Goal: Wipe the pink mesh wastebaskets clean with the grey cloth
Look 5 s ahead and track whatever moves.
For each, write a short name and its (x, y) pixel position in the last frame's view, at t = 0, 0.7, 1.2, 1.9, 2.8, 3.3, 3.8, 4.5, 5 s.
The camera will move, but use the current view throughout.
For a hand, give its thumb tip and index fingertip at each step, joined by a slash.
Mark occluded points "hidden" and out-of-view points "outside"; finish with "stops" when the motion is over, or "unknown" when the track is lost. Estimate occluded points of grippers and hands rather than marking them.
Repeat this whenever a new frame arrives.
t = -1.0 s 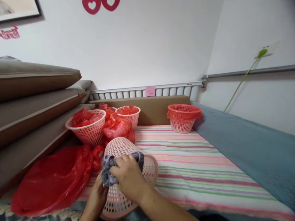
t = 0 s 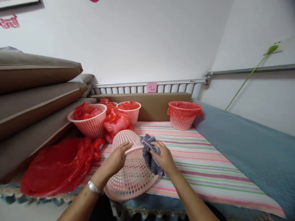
pink mesh wastebasket: (130, 166) (125, 170) (127, 171) (123, 171) (123, 171) (127, 169) (125, 163) (124, 165) (120, 162)
grey cloth: (151, 155) (155, 168) (124, 155) (154, 171) (132, 153) (152, 157) (128, 165) (153, 167) (136, 160)
left hand: (124, 153)/(134, 145) (111, 170)/(117, 158) (111, 167)/(115, 158) (107, 173)/(113, 162) (108, 174)/(112, 163) (112, 169)/(114, 154) unknown
right hand: (150, 149)/(148, 143) (154, 161)/(152, 155) (124, 160)/(123, 159) (154, 161)/(153, 157) (137, 160)/(132, 153) (151, 152)/(150, 147) (134, 172)/(126, 163) (150, 161)/(148, 158) (138, 165)/(134, 159)

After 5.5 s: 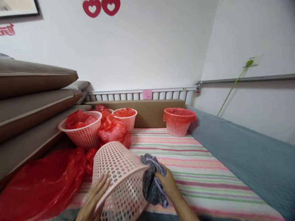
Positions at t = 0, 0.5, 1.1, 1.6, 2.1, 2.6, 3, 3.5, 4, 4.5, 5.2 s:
pink mesh wastebasket: (119, 181) (124, 179) (123, 183) (119, 184) (120, 185) (118, 183) (126, 178) (125, 179) (122, 183) stops
grey cloth: (153, 180) (152, 171) (127, 164) (153, 183) (114, 168) (150, 180) (153, 170) (126, 170) (154, 182) (134, 165) (150, 177)
right hand: (153, 169)/(152, 164) (151, 164)/(150, 159) (131, 171)/(125, 164) (152, 173)/(151, 168) (116, 176)/(112, 172) (149, 170)/(149, 165) (152, 164)/(151, 158) (132, 176)/(127, 169) (153, 173)/(151, 166) (136, 171)/(134, 166) (150, 170)/(150, 165)

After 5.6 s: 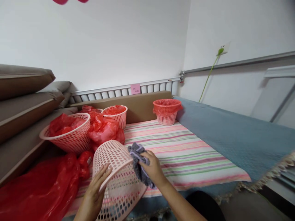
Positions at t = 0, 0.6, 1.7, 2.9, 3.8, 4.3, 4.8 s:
pink mesh wastebasket: (117, 179) (116, 181) (115, 183) (116, 180) (113, 180) (112, 183) (112, 183)
grey cloth: (139, 163) (126, 163) (133, 164) (117, 175) (130, 163) (122, 168) (147, 176)
left hand: (105, 182)/(112, 171) (105, 186)/(112, 174) (101, 192)/(108, 178) (110, 185)/(119, 173) (100, 193)/(109, 178) (104, 192)/(113, 179) (101, 193)/(108, 178)
right hand: (139, 162)/(137, 158) (130, 168)/(127, 162) (134, 166)/(131, 160) (121, 185)/(115, 179) (130, 169)/(128, 161) (126, 176)/(121, 168) (145, 165)/(144, 161)

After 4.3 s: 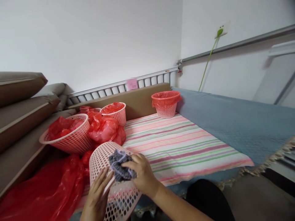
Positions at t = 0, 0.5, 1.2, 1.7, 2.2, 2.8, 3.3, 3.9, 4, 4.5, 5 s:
pink mesh wastebasket: (113, 181) (114, 181) (114, 181) (116, 178) (122, 173) (119, 175) (115, 177) (114, 178) (113, 178) (116, 176) (123, 175)
grey cloth: (121, 166) (148, 170) (124, 163) (148, 168) (142, 157) (132, 158) (147, 170) (118, 164) (127, 162) (143, 162) (111, 168)
left hand: (106, 190)/(114, 176) (103, 191)/(109, 176) (106, 189)/(113, 175) (101, 193)/(105, 178) (113, 167)/(120, 157) (111, 171)/(120, 161) (98, 189)/(103, 175) (103, 185)/(109, 173) (102, 187)/(108, 173) (100, 183)/(102, 170) (110, 184)/(109, 173)
right hand: (126, 173)/(120, 165) (146, 159)/(145, 156) (128, 169)/(123, 163) (146, 160)/(144, 152) (143, 155)/(140, 149) (133, 158)/(130, 154) (144, 161)/(142, 157) (124, 170)/(117, 164) (130, 164)/(126, 158) (141, 158)/(140, 148) (116, 175)/(109, 172)

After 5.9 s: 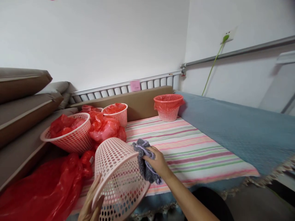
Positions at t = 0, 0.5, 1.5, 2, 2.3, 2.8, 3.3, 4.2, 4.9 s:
pink mesh wastebasket: (120, 177) (121, 178) (119, 178) (118, 180) (116, 181) (114, 181) (113, 182) (114, 182) (127, 175)
grey cloth: (146, 161) (116, 165) (148, 167) (129, 165) (150, 176) (119, 167) (139, 169) (132, 167) (152, 159)
left hand: (101, 197)/(99, 180) (106, 194)/(108, 180) (114, 174)/(120, 162) (112, 179)/(121, 170) (108, 184)/(115, 171) (107, 184)/(114, 171) (105, 189)/(112, 174) (106, 190)/(114, 177) (113, 189)/(113, 172)
right hand: (143, 156)/(142, 150) (122, 174)/(115, 167) (145, 161)/(143, 154) (131, 170)/(129, 164) (148, 164)/(147, 160) (124, 173)/(118, 166) (140, 165)/(137, 158) (133, 168)/(129, 160) (150, 153)/(149, 146)

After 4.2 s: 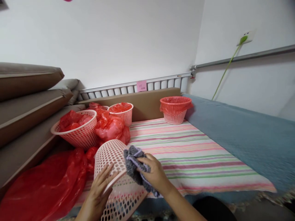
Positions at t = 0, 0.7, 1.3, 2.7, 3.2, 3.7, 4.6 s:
pink mesh wastebasket: (118, 179) (131, 174) (128, 177) (139, 162) (142, 160) (145, 155) (150, 147)
grey cloth: (137, 166) (157, 160) (131, 158) (163, 192) (140, 170) (144, 159) (145, 154)
left hand: (110, 186)/(118, 174) (117, 186)/(118, 169) (125, 169)/(131, 159) (118, 168)/(117, 156) (127, 179)/(128, 171) unknown
right hand: (138, 167)/(134, 159) (156, 154)/(154, 147) (136, 166)/(129, 157) (171, 188)/(161, 175) (146, 172)/(146, 159) (145, 164)/(142, 156) (145, 151)/(147, 148)

